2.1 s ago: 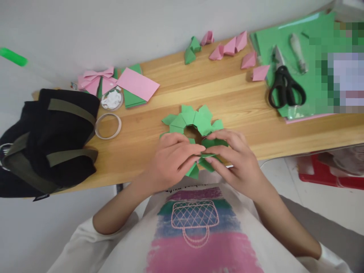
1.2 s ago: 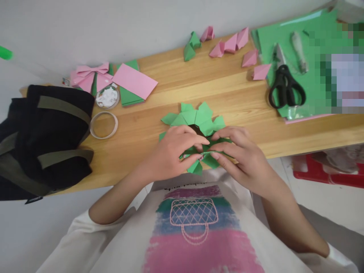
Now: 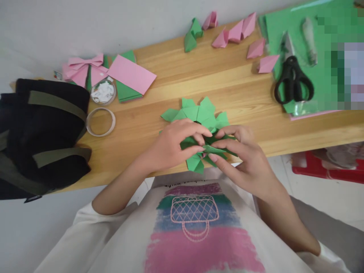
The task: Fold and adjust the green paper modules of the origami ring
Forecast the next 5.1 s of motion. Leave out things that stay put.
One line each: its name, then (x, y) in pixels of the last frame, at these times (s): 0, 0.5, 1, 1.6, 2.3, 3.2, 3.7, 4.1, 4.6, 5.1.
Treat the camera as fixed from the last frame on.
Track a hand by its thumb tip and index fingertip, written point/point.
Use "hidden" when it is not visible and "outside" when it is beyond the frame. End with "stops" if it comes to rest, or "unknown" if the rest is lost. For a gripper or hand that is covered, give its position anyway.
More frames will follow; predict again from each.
left hand: (203, 145)/(211, 139) (203, 153)/(207, 161) (206, 165)/(207, 171) (205, 156)/(207, 145) (201, 153)/(201, 141) (203, 155)/(203, 141) (203, 154)/(205, 143) (203, 154)/(205, 144) (201, 153)/(204, 143) (201, 151)/(201, 150)
right hand: (211, 154)/(209, 150) (220, 156)/(217, 156) (221, 161)/(217, 163) (216, 154)/(215, 155) (215, 166)/(208, 154) (213, 156)/(215, 155) (211, 153)/(214, 156) (210, 153)/(214, 157) (208, 151)/(212, 153) (207, 149)/(213, 140)

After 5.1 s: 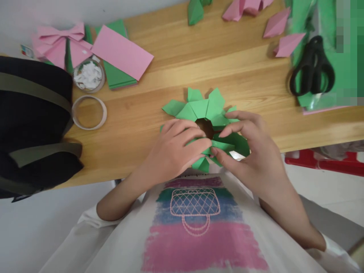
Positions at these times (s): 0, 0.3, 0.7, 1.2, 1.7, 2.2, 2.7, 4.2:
right hand: (213, 147)/(220, 137) (214, 148)/(220, 140) (214, 148)/(218, 146) (214, 150)/(220, 146) (212, 152)/(218, 146) (217, 149)/(215, 145) (222, 144)/(218, 136) (218, 140)/(215, 142)

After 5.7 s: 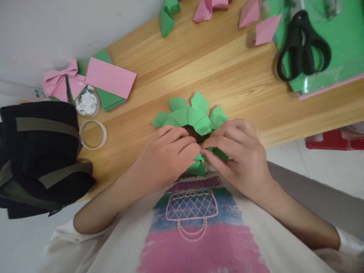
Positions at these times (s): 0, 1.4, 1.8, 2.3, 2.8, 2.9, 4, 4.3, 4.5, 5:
left hand: (200, 155)/(195, 154) (187, 150)/(191, 154) (191, 154)/(194, 153) (190, 153)/(194, 154) (189, 154)/(194, 154) (188, 154)/(194, 154) (189, 153)/(190, 156) (189, 154)/(189, 157) stops
right hand: (202, 145)/(201, 148) (200, 146)/(202, 153) (197, 147)/(195, 145) (206, 150)/(215, 145) (205, 147)/(208, 153) stops

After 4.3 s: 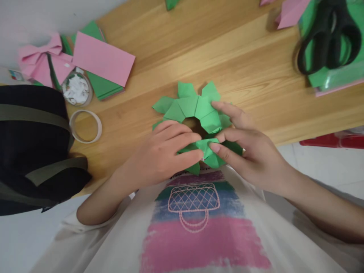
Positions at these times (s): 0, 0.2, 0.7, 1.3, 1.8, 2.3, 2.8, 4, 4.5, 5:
green origami ring: (196, 127) (196, 127) (195, 127) (194, 125) (191, 124) (185, 124) (179, 124) (173, 125) stops
left hand: (197, 153)/(197, 156) (197, 154)/(198, 156) (196, 156)/(197, 158) (192, 147)/(199, 148) (191, 147)/(187, 146) (186, 143)/(184, 152) (193, 153)/(185, 142) (185, 154)/(178, 139) (186, 155)/(179, 140) (186, 156)/(179, 142)
right hand: (211, 145)/(219, 155) (211, 145)/(220, 155) (211, 144)/(218, 155) (209, 145)/(213, 153) (209, 142)/(210, 149) (204, 140)/(211, 148) (200, 134)/(203, 141) (188, 135)/(196, 144) (188, 138)/(196, 146) (187, 139)/(193, 144)

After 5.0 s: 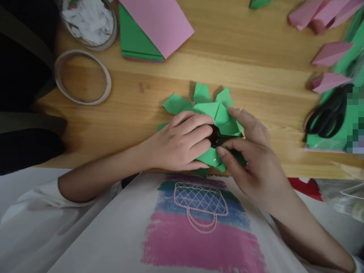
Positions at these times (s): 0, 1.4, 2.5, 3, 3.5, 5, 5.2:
green origami ring: (206, 129) (205, 136) (203, 136) (206, 136) (207, 136) (212, 141) (211, 140)
left hand: (214, 168)/(200, 147) (206, 162)/(210, 138) (205, 169)/(209, 173) (207, 169)/(212, 171) (210, 168)/(216, 168) stops
right hand: (218, 150)/(219, 156) (227, 169)/(225, 169) (218, 167)/(215, 169) (219, 170)/(217, 171) (218, 171)/(216, 170) (224, 177)/(220, 174) (222, 177)/(219, 174)

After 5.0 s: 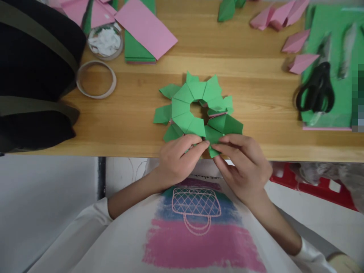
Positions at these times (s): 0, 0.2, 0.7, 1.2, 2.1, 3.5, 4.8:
green origami ring: (198, 114) (198, 115) (198, 114) (198, 114) (199, 113) (197, 107) (199, 109)
left hand: (204, 144)/(208, 145) (203, 143)/(208, 145) (199, 144)/(204, 149) (201, 142)/(203, 147) (204, 145)/(206, 145) (210, 140)/(213, 139) (210, 140)/(214, 137)
right hand: (216, 151)/(211, 146) (215, 152)/(210, 147) (215, 151)/(212, 146) (216, 150)/(213, 148) (217, 147)/(215, 147) (214, 149)/(222, 127) (223, 144)/(218, 141)

